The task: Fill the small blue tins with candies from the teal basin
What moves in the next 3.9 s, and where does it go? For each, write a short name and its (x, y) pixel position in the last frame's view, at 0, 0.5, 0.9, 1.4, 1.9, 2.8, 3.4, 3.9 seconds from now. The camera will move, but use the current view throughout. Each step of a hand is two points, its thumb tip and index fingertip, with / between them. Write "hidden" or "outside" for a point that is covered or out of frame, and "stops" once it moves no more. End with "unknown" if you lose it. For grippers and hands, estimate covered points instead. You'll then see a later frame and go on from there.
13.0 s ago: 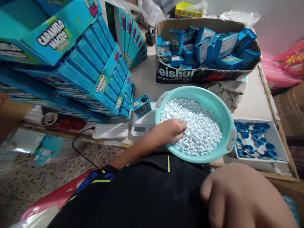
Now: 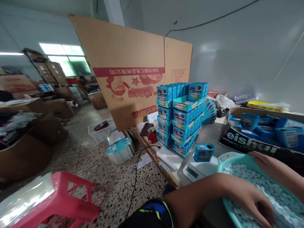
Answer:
left hand: outside outside outside (261, 208)/(274, 212) (275, 223)/(275, 218) (269, 218)/(269, 216) (267, 217)/(267, 216) (270, 219)/(267, 216)

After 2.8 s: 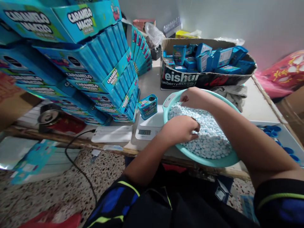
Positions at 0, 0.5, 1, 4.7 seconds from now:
right hand: (183, 105)/(181, 105) (153, 100)/(150, 99) unknown

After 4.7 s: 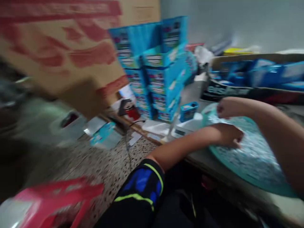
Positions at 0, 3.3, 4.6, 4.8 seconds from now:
small blue candy tin: (189, 111) (189, 111) (216, 98) (223, 103)
left hand: (244, 151)/(239, 147) (239, 148)/(241, 153) (229, 103)/(230, 88) (229, 105)/(238, 93)

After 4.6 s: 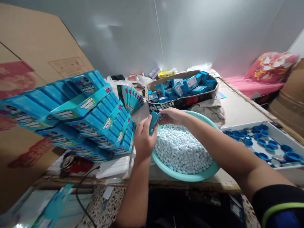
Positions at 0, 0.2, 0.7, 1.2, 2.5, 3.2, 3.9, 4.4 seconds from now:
small blue candy tin: (154, 122) (161, 123) (143, 125) (143, 133) (141, 139) (141, 139) (56, 80) (72, 82)
left hand: (157, 127)/(152, 116) (160, 126)/(160, 117) (148, 129)/(138, 119) (146, 138)/(137, 130) (120, 152)/(111, 148) (141, 142)/(135, 137) (65, 76)/(60, 74) (85, 81)/(78, 77)
right hand: (159, 111)/(157, 115) (160, 112)/(159, 116) (159, 119)/(160, 125) (166, 136)/(166, 133) (173, 130)/(170, 132) unknown

